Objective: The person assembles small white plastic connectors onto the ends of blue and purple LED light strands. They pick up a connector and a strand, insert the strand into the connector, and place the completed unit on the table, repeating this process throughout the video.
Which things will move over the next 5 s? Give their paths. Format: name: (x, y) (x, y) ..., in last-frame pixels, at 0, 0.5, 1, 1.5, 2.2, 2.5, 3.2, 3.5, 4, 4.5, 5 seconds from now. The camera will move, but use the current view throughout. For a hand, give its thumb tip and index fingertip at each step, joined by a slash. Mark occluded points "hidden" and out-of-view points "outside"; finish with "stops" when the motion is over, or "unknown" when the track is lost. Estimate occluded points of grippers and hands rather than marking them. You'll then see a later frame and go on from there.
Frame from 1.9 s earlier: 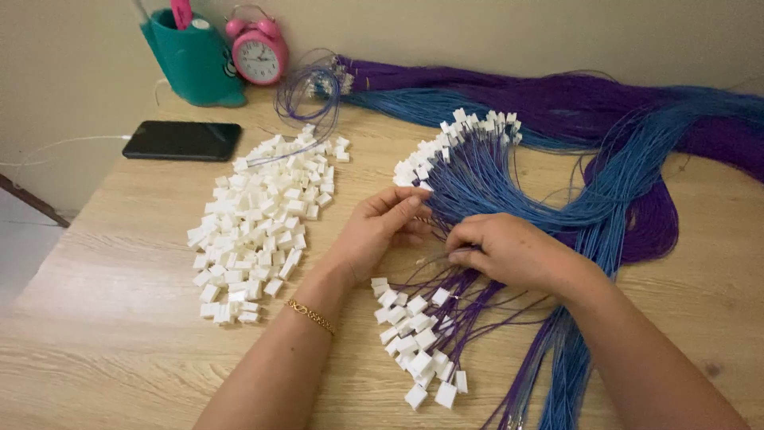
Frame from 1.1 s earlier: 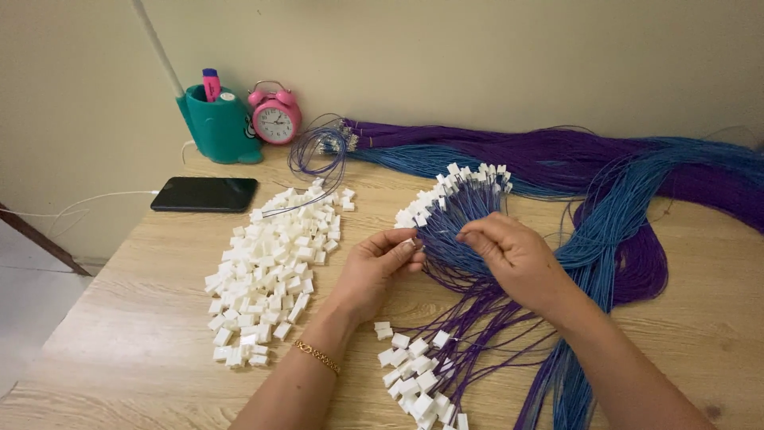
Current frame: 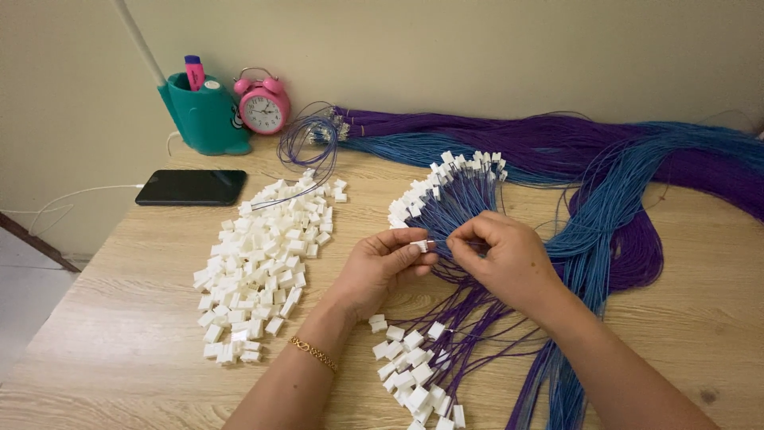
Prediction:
white connector on purple strand: (420, 246) (421, 247) (421, 248) (421, 249) (424, 250) (424, 250) (406, 239) (404, 241) hidden hidden hidden
few blue strands with metal tips: hidden hidden hidden hidden hidden hidden hidden hidden (435, 257) (440, 305) (454, 263)
left hand: (418, 249)/(425, 236) (419, 250)/(425, 237) (421, 253)/(426, 238) (421, 254)/(427, 237) (423, 253)/(428, 239) (424, 253)/(429, 239) (397, 233)/(399, 216) (400, 243)/(398, 220) (413, 268)/(413, 260) (413, 282)/(421, 278) (414, 284)/(421, 281)
right hand: (452, 237)/(452, 243) (455, 236)/(457, 249) (456, 241)/(461, 251) (455, 240)/(458, 250) (450, 245)/(455, 253) (448, 240)/(452, 253) (482, 350)/(483, 338) (477, 326)/(482, 320) (442, 253)/(437, 260) (448, 307)/(444, 305) (457, 258)/(451, 267)

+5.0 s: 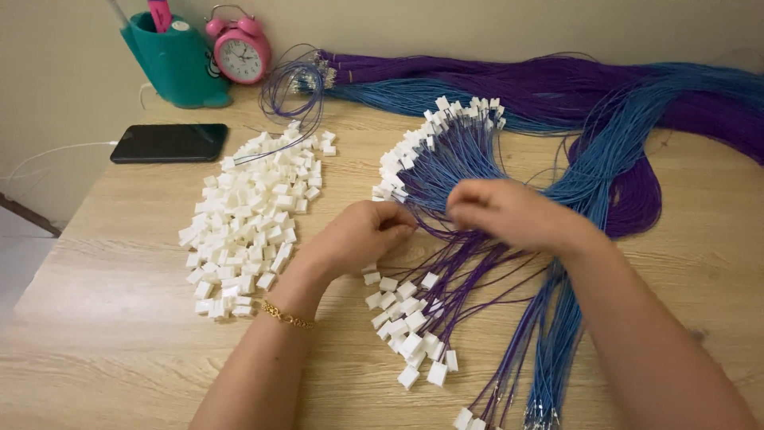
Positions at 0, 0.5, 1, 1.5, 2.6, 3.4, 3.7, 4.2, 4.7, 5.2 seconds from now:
white connector on purple strand: hidden hidden hidden hidden hidden (463, 313) (461, 292) (392, 224) (394, 197) (405, 198)
few blue strands with metal tips: (449, 213) (468, 171) (442, 212) (444, 204) (444, 206) (456, 202) (459, 195) (463, 179) (437, 188) (432, 195)
left hand: (407, 235)/(414, 233) (443, 278)/(464, 272) (420, 289)/(398, 273) (465, 300)/(431, 288) (453, 271)/(442, 270) (464, 290)/(468, 252) (465, 272)/(470, 258) (402, 212)/(407, 193) (396, 203)/(395, 174) (404, 200)/(400, 179)
right hand: (451, 207)/(445, 217) (473, 172)/(466, 179) (448, 210)/(442, 217) (449, 201)/(445, 210) (449, 203)/(444, 213) (458, 204)/(457, 213) (460, 196)/(457, 207) (466, 180)/(461, 186) (440, 197)/(436, 197) (442, 196)/(440, 201)

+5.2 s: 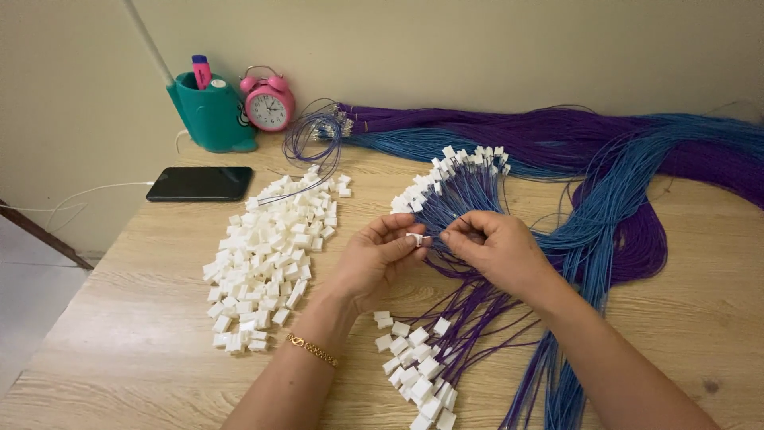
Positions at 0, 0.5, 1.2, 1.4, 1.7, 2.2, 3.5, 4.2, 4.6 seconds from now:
white connector on purple strand: (415, 239) (416, 239) (422, 242) (422, 243) (421, 241) (428, 244) (389, 246) stops
few blue strands with metal tips: (441, 236) (440, 237) (439, 241) (439, 241) (438, 238) (439, 242) (435, 257) (454, 283) (451, 290)
left hand: (414, 241)/(410, 221) (412, 239)/(410, 220) (418, 240)/(414, 223) (417, 240)/(412, 223) (419, 241)/(414, 222) (424, 241)/(418, 226) (439, 330)/(432, 313) (427, 309)/(421, 306) (431, 322)/(427, 317)
right hand: (450, 238)/(448, 242) (447, 239)/(447, 239) (446, 243)/(447, 243) (444, 245)/(446, 243) (444, 242)/(446, 242) (441, 242)/(444, 245) (438, 259)/(434, 255) (463, 297)/(457, 290) (456, 314)/(451, 302)

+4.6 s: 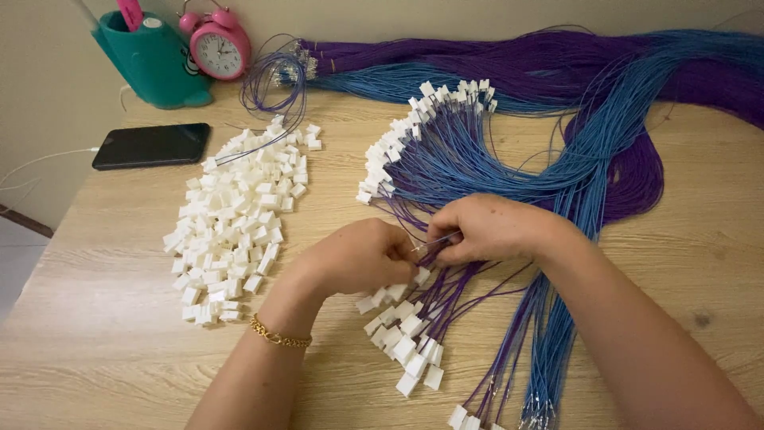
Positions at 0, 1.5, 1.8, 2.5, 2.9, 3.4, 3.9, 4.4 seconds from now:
white connector on purple strand: hidden hidden hidden hidden (404, 223) (398, 201) (398, 199) (399, 195)
few blue strands with metal tips: (434, 241) (434, 243) (435, 242) (434, 242) (432, 206) (425, 197) stops
left hand: (413, 276)/(410, 270) (410, 273)/(401, 268) (403, 258)/(405, 266) (409, 259)/(406, 257) (403, 230)/(409, 227) (389, 197)/(398, 193) stops
right hand: (441, 265)/(436, 254) (447, 254)/(452, 249) (447, 255)/(449, 247) (447, 256)/(450, 249) (434, 197)/(439, 214) (430, 198)/(427, 203) (429, 193)/(431, 201) (431, 195)/(430, 196)

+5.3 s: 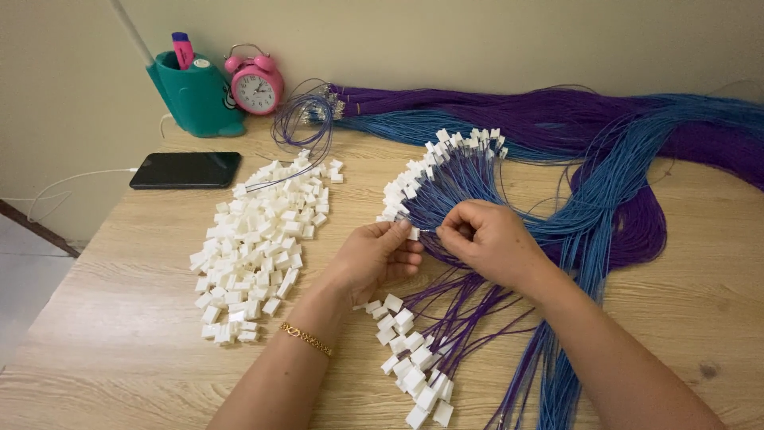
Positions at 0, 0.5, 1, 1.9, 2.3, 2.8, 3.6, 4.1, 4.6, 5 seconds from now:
few blue strands with metal tips: hidden hidden hidden hidden hidden (517, 390) (517, 394) (518, 396) (495, 334) (441, 239)
left hand: (407, 220)/(414, 235) (409, 219)/(416, 237) (409, 219)/(416, 237) (407, 218)/(410, 225) (414, 226)/(404, 229) (417, 234)/(415, 233) (415, 238)/(417, 232) (416, 240)/(418, 235) (418, 240)/(420, 239) (409, 240)/(415, 232)
right hand: (441, 227)/(446, 237) (442, 230)/(449, 239) (435, 230)/(439, 237) (444, 225)/(441, 220) (507, 366)/(498, 358) (521, 406)/(508, 386) (518, 389)/(528, 384) (525, 391)/(530, 384) (516, 330)/(494, 329) (455, 243)/(450, 254)

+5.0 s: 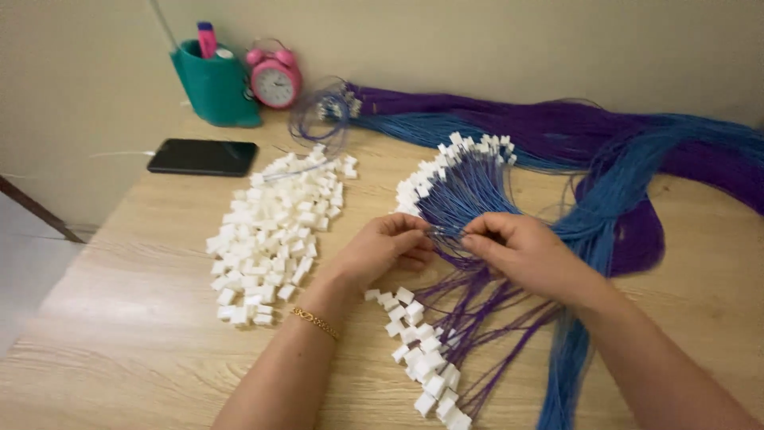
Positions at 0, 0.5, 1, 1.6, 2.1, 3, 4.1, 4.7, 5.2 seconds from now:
white connector on purple strand: hidden hidden hidden hidden (372, 292) (421, 223) (419, 233) stops
few blue strands with metal tips: (456, 235) (435, 223) (435, 227) (434, 228) (431, 233) (434, 223) (435, 229) stops
left hand: (422, 236)/(427, 229) (428, 272)/(414, 264) (431, 312)/(406, 299) (394, 302)/(406, 292) (374, 304)/(380, 281) (421, 227)/(426, 217) (414, 231)/(422, 225) stops
right hand: (469, 240)/(463, 251) (439, 228)/(432, 229) (438, 228)/(432, 234) (440, 233)/(430, 234) (436, 242)/(430, 243) (439, 229)/(432, 233) (438, 230)/(435, 230) (441, 235)/(444, 232) (441, 232)/(444, 231)

